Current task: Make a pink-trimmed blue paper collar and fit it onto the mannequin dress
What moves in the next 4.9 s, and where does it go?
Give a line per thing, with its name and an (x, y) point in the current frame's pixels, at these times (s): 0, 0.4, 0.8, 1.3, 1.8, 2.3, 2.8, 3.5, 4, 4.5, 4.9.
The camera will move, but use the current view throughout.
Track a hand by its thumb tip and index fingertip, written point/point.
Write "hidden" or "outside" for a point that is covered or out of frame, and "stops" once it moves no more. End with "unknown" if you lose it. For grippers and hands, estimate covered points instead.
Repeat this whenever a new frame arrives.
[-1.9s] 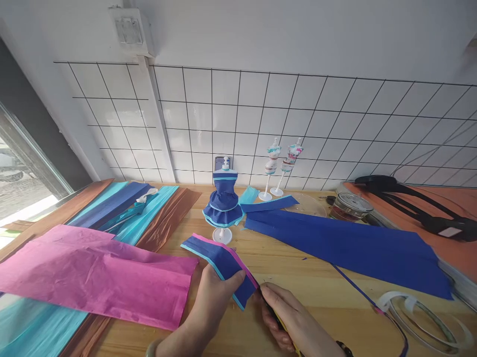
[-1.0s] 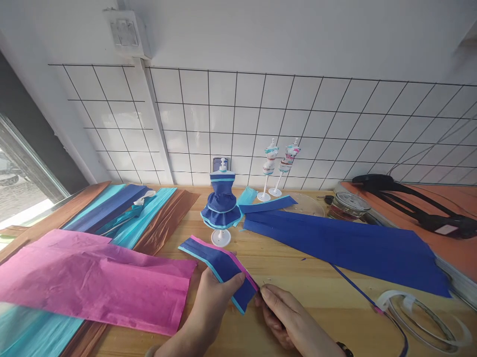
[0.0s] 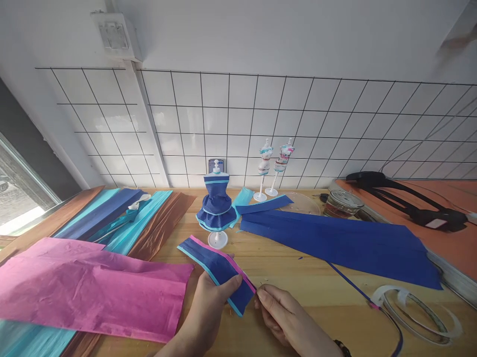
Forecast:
blue paper strip with pink and turquoise trim: (219, 267) (219, 266) (225, 272) (228, 275) (226, 276) (226, 275) (226, 275) (227, 275) (227, 275) (229, 278) (232, 280)
small thread snips: (260, 298) (260, 298) (261, 300) (257, 296) (255, 294) (255, 293) (255, 293) (254, 291) stops
left hand: (242, 274)/(239, 273) (241, 272)/(238, 273) (249, 280)/(241, 270) (254, 284)/(245, 268) (254, 282)/(247, 270) (250, 280)/(245, 275) (249, 279)/(243, 266) (248, 278)/(240, 264) (244, 273)/(241, 272) (247, 277)/(243, 267) (251, 281)/(244, 267)

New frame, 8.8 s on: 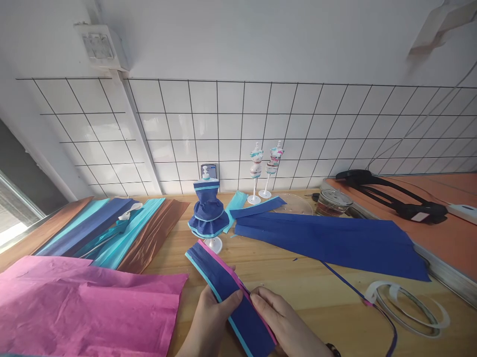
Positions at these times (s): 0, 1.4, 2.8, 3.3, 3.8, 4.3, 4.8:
left hand: (243, 287)/(237, 273) (244, 290)/(240, 285) (245, 287)/(243, 284) (242, 285)/(241, 288) (244, 289)/(238, 273) (245, 290)/(242, 287) (241, 285)/(237, 273)

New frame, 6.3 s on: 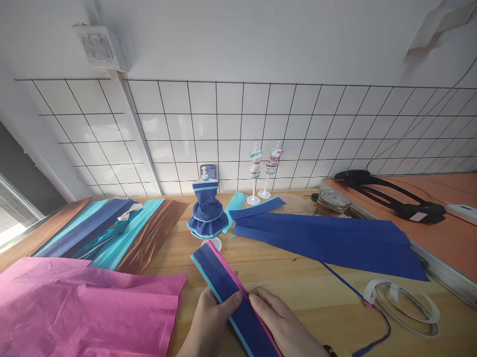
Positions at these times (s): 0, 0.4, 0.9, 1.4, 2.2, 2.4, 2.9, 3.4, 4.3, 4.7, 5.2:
blue paper strip with pink and turquoise trim: (236, 303) (236, 303) (236, 305) (238, 306) (239, 307) (238, 307) (240, 310) stops

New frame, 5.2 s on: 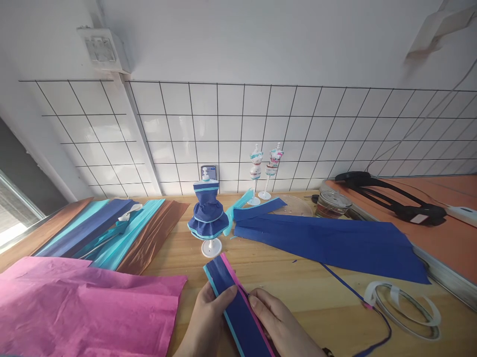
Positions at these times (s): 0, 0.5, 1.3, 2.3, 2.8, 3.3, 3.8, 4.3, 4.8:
blue paper strip with pink and turquoise trim: (239, 313) (245, 317) (244, 316) (247, 321) stops
left hand: (241, 285)/(239, 281) (249, 292)/(246, 288) (244, 287)/(243, 291) (246, 290)/(244, 286) (246, 290)/(243, 290) (238, 282)/(240, 291) (246, 287)/(241, 280) (246, 287)/(241, 282) (241, 283)/(242, 294)

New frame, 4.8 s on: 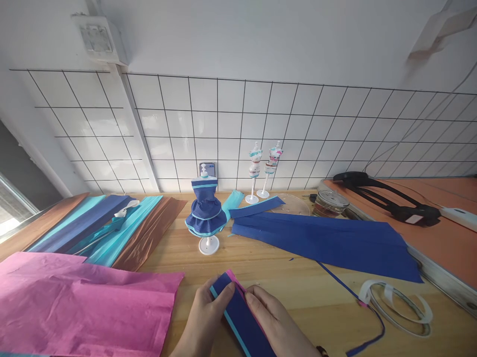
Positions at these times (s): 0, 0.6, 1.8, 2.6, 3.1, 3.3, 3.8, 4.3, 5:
small thread snips: (243, 291) (243, 291) (244, 289) (244, 291) (244, 290) (244, 290) (244, 290) (247, 284) (264, 267)
thin pink paper offcut: hidden hidden hidden hidden hidden hidden hidden (248, 276) (272, 262)
left hand: (238, 281)/(239, 292) (239, 281)/(241, 292) (243, 287)/(244, 298) (244, 288)/(242, 301) (245, 290)/(243, 301) (244, 288)/(242, 301) (245, 289)/(245, 303) (244, 289)/(244, 303) (230, 275)/(232, 277)
right hand: (247, 289)/(244, 308) (247, 290)/(244, 308) (249, 290)/(241, 305) (248, 288)/(236, 292) (248, 289)/(236, 290) (248, 290)/(236, 291) (248, 287)/(237, 297) (253, 281)/(246, 298) (276, 269)/(269, 270)

